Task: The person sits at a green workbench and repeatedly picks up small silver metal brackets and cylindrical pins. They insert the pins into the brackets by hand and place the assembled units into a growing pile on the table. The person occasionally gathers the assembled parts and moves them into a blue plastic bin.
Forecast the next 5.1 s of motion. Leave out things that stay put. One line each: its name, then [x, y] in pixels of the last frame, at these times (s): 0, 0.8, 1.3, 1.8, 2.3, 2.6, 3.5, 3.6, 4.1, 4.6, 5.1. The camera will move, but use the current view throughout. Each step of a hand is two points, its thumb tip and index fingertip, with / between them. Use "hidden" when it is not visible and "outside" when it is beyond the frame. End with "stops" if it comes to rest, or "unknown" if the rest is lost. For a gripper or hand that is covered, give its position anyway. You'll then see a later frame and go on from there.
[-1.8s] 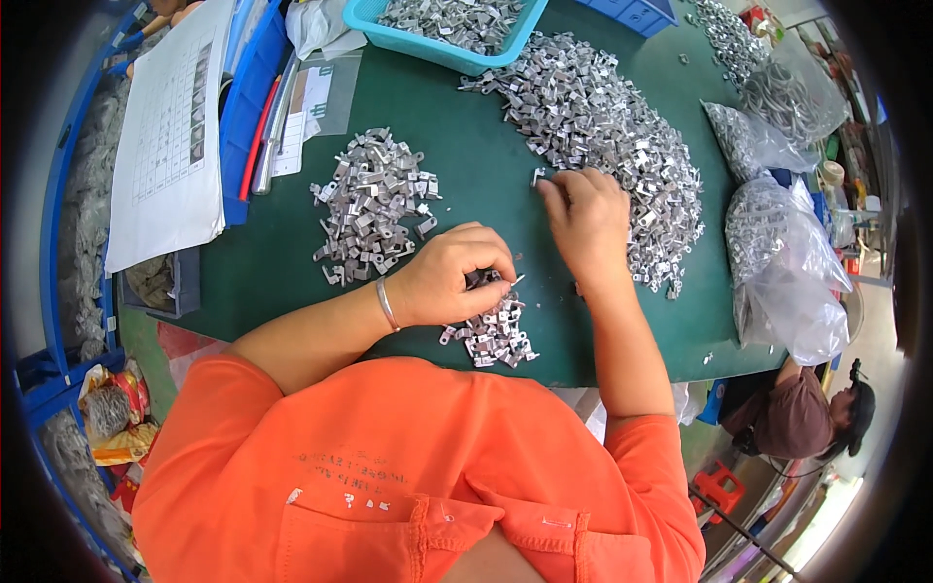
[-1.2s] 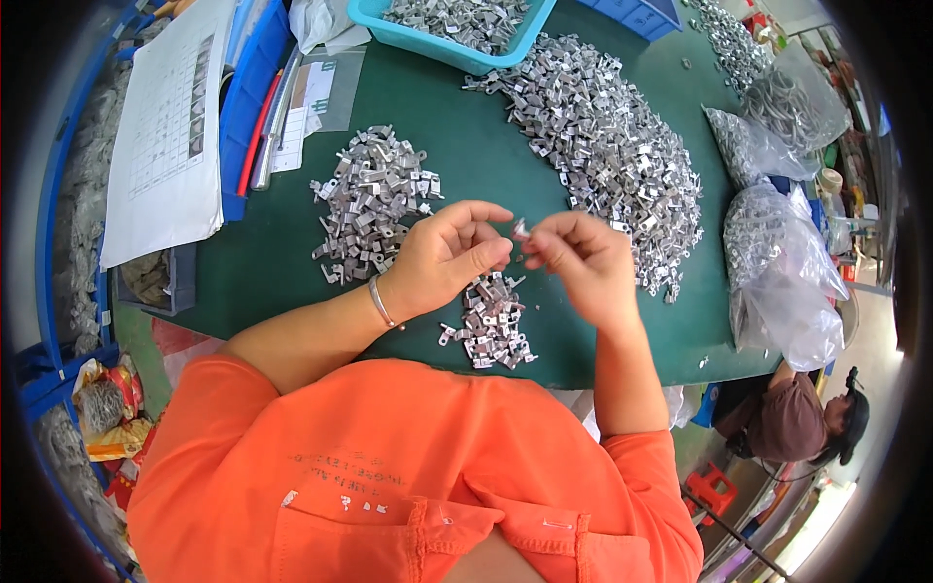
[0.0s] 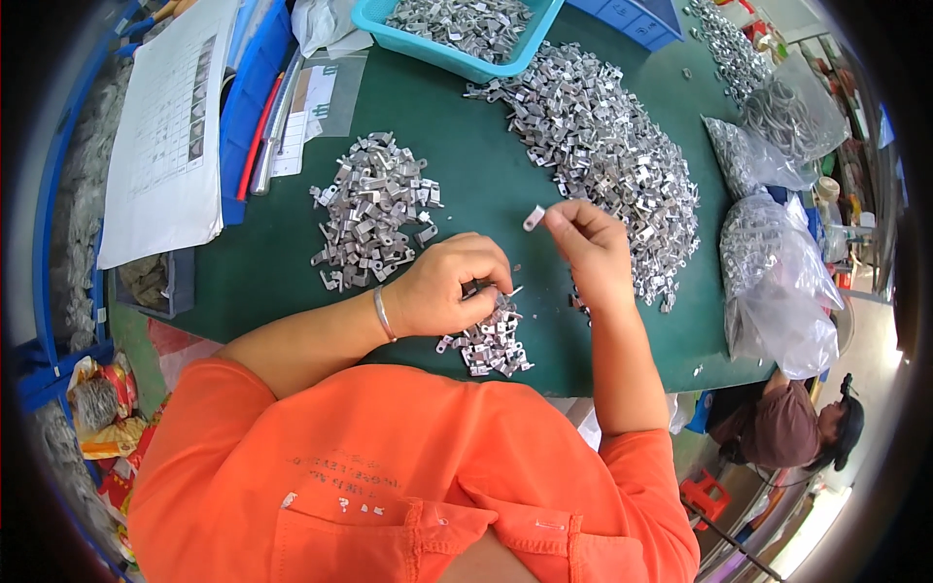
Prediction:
silver metal bracket: hidden hidden hidden hidden hidden hidden hidden hidden [551, 274] [547, 315] hidden
left hand: [489, 289]/[500, 290] [491, 306]/[509, 296] [497, 302]/[520, 282] [495, 289]/[515, 267] [496, 287]/[515, 264] [497, 282]/[516, 258] [466, 249]/[469, 237] [472, 281]/[472, 264] [476, 294]/[483, 278] [382, 202]/[388, 188] [479, 312]/[488, 311]
right hand: [547, 215]/[545, 218] [555, 274]/[558, 265] [585, 223]/[590, 225] [591, 220]/[594, 222] [581, 229]/[584, 228] [574, 253]/[571, 247] [571, 221]/[568, 209] [573, 221]/[570, 211] [568, 273]/[560, 260] [572, 312]/[557, 299] [576, 332]/[585, 330]

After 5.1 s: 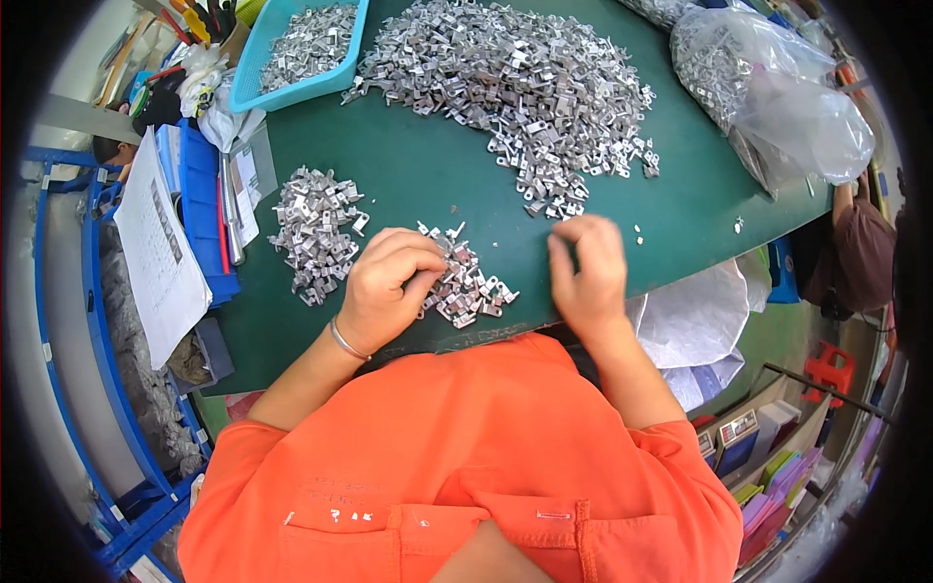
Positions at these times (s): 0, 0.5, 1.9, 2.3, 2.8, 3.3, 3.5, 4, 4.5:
silver metal bracket: hidden [569, 234] [488, 256] hidden hidden hidden hidden hidden hidden
silver metal bracket: hidden hidden hidden [534, 222] [499, 248] hidden hidden hidden hidden
silver metal bracket: hidden hidden hidden hidden hidden [540, 204] [504, 236] hidden hidden
left hand: [438, 269]/[440, 263] [449, 252]/[452, 238] [472, 259]/[474, 248] [422, 257]/[423, 251] [479, 260]/[480, 246] [432, 249]/[431, 234] [480, 256]/[474, 225] [291, 205]/[289, 200] [431, 213]/[438, 200]
right hand: [555, 243]/[558, 235] [575, 241]/[573, 243] [537, 252]/[531, 238] [531, 232]/[541, 214] [517, 259]/[524, 246] [541, 213]/[547, 196] [509, 242]/[523, 222] [536, 183]/[528, 170] [512, 232]/[528, 202]

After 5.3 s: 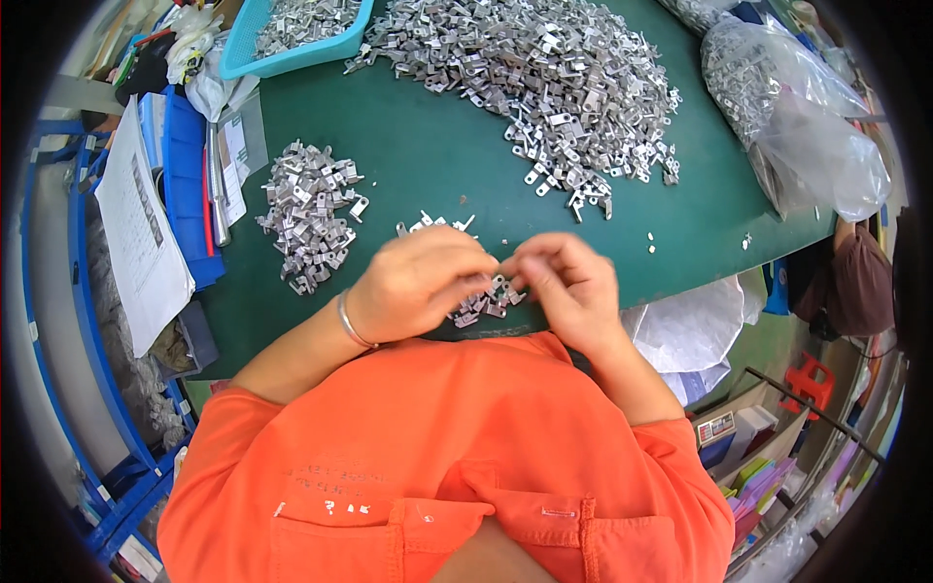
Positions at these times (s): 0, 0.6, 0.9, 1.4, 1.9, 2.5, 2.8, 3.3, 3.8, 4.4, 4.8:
small heap of metal brackets: [481, 299] [481, 299] [481, 299] [429, 243] [451, 226] [539, 183] [680, 232] hidden hidden hidden hidden
few metal brackets: hidden hidden hidden hidden hidden hidden [465, 226] [465, 226] [449, 277] [647, 271] [726, 270]
silver metal bracket: hidden [572, 229] [495, 266] hidden hidden hidden hidden hidden hidden hidden hidden
right hand: [526, 257]/[530, 250] [580, 236]/[571, 235] [509, 278]/[508, 273] [421, 313]/[417, 232] [443, 230]/[455, 183] [568, 145]/[546, 130] [710, 214]/[699, 194] [715, 285]/[715, 277] [473, 267]/[466, 238] [433, 258]/[446, 252] [737, 237]/[726, 247]

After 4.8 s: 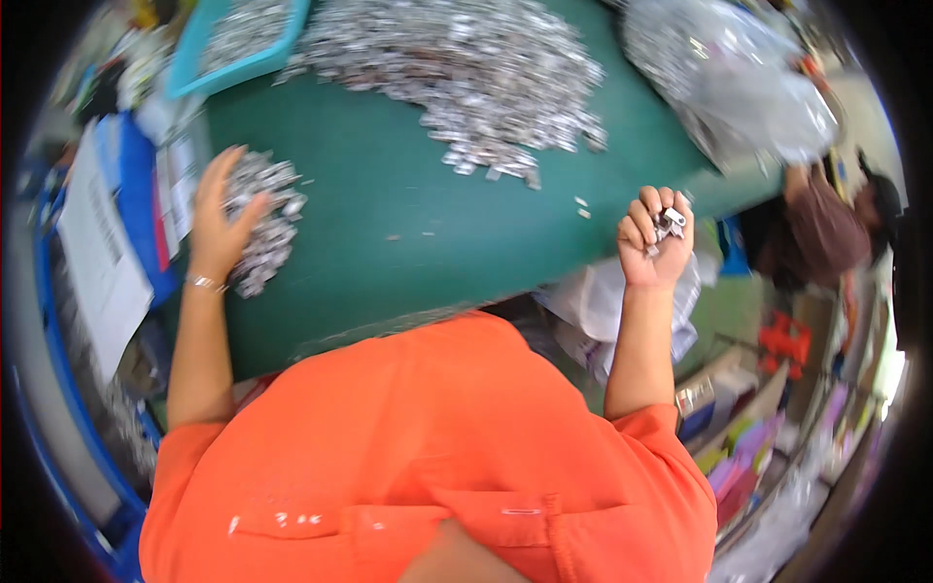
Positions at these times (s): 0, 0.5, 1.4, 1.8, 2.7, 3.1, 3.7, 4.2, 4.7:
medium heap of metal brackets: [267, 219] [267, 219] [255, 197] [252, 206] [206, 255] [216, 437] hidden hidden hidden
handful of metal brackets: hidden hidden [294, 264] [294, 264] [294, 264] [294, 264] [294, 264] [286, 248] [281, 244]
left hand: [261, 195]/[240, 151] [229, 191]/[219, 162] [222, 195]/[243, 158] [226, 197]/[231, 166] [192, 239]/[192, 216] [202, 442]/[190, 428] [219, 408]/[215, 407] [215, 226]/[204, 205] [295, 274]/[246, 224]
right hand: [676, 196]/[665, 206] [616, 200]/[629, 179] [286, 128]/[260, 136] [329, 104]/[297, 106] [300, 157]/[299, 147] [313, 144]/[311, 137] [258, 161]/[247, 136] [319, 246]/[278, 183] [339, 289]/[270, 194]

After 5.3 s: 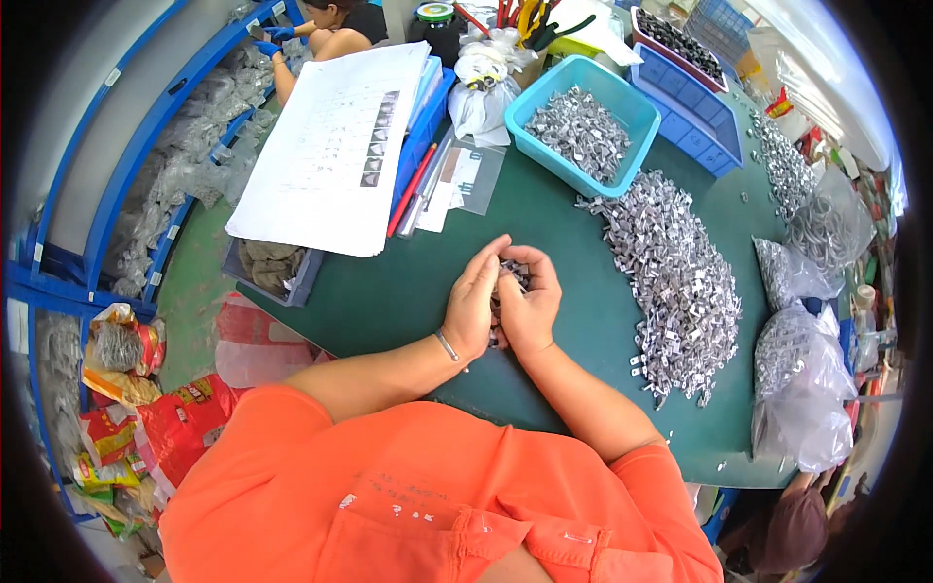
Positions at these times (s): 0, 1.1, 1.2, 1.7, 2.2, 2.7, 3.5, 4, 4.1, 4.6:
large heap of metal brackets: [676, 280] [676, 280] [676, 280] [676, 280] [676, 280] [676, 280] [676, 280] [665, 292] [666, 302] [628, 299]
handful of metal brackets: [507, 284] [294, 373] [270, 376] hidden hidden hidden hidden hidden hidden hidden
small bunch of metal brackets: hidden hidden [487, 344] [488, 337] [489, 329] [261, 360] hidden hidden hidden hidden
left hand: [484, 255]/[505, 239] [267, 346]/[274, 343] [244, 357]/[252, 352] [304, 343]/[315, 352] [479, 302]/[506, 314] [252, 334]/[257, 349] [571, 307]/[581, 297] [689, 317]/[704, 291] [680, 326]/[698, 296] [592, 326]/[611, 296]
right hand: [499, 273]/[506, 254] [482, 361]/[468, 344] [483, 360]/[472, 342] [516, 317]/[515, 313] [479, 320]/[490, 312] [647, 334]/[642, 332] [712, 368]/[739, 353] [692, 338]/[716, 323] [685, 337]/[709, 317] [607, 336]/[625, 290]

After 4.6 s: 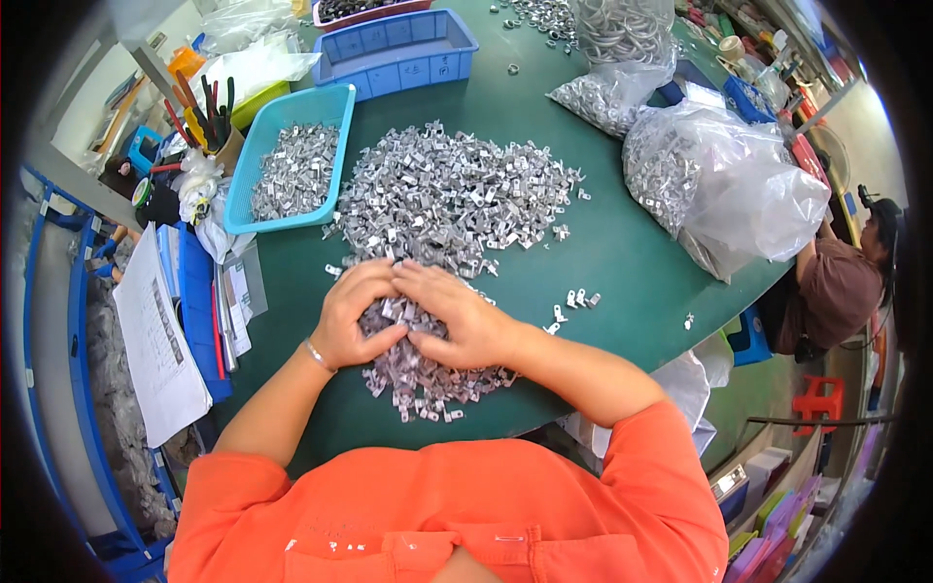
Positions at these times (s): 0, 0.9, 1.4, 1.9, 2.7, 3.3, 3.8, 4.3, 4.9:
large heap of metal brackets: [433, 270] [429, 292] [436, 279] [433, 290] [440, 307] [435, 309] [441, 305] stops
left hand: [405, 328]/[399, 289] [376, 303]/[362, 248] [374, 294]/[353, 244] [361, 252]/[335, 223] [295, 228]/[325, 237] [326, 243]/[342, 241] [377, 240]/[363, 196] [416, 191]/[410, 162] [423, 429]/[412, 327]
right hand: [422, 327]/[400, 278] [449, 287]/[428, 260] [500, 175]/[489, 163] [387, 182]/[377, 172] [349, 186]/[352, 165] [410, 265]/[391, 277] [434, 183]/[425, 191] [490, 176]/[478, 168] [496, 430]/[517, 337]

